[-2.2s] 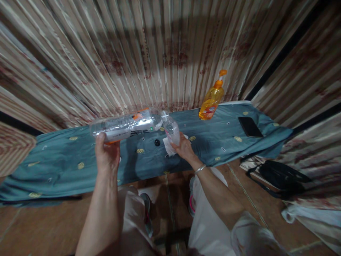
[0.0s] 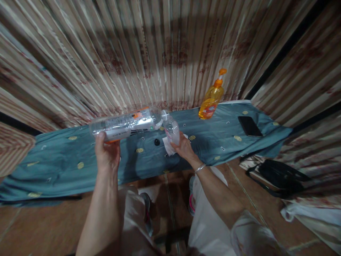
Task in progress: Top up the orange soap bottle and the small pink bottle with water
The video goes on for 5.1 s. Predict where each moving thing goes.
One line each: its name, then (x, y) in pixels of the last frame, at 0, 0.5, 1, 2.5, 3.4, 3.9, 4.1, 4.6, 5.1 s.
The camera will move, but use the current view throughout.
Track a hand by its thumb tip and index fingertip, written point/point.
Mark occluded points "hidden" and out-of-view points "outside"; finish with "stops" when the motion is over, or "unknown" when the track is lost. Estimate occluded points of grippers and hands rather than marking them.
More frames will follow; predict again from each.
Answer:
left hand: (105, 131)/(105, 135) (105, 130)/(106, 137) (105, 130)/(105, 137) (106, 130)/(107, 137) (106, 129)/(106, 134) (106, 130)/(106, 127) stops

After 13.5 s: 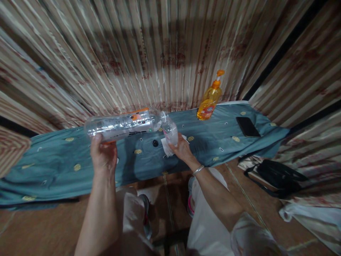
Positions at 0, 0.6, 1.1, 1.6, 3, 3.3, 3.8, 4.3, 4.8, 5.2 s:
left hand: (103, 132)/(103, 129) (104, 133)/(102, 130) (104, 133)/(101, 129) (103, 133)/(102, 132) (103, 132)/(102, 131) (102, 133)/(102, 138) (102, 133)/(103, 136) (102, 133)/(102, 135) (104, 132)/(102, 130) (104, 133)/(103, 131)

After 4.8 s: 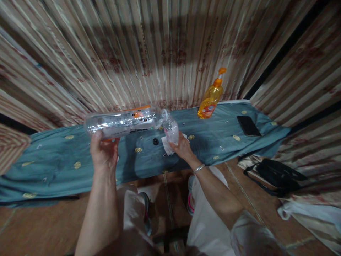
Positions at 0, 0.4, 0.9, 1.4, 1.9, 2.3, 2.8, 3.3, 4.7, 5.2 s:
large clear water bottle with orange and white label: (123, 122) (123, 122) (123, 122) (123, 121) (123, 121) (123, 122) (124, 122) (126, 122) (128, 126) (127, 127)
left hand: (104, 130)/(102, 127) (104, 130)/(103, 129) (104, 130)/(102, 126) (104, 131)/(103, 127) (103, 131)/(103, 127) (104, 131)/(105, 129) (104, 131)/(104, 129) (105, 131)/(104, 128) (105, 136)/(105, 131) (106, 137)/(102, 131)

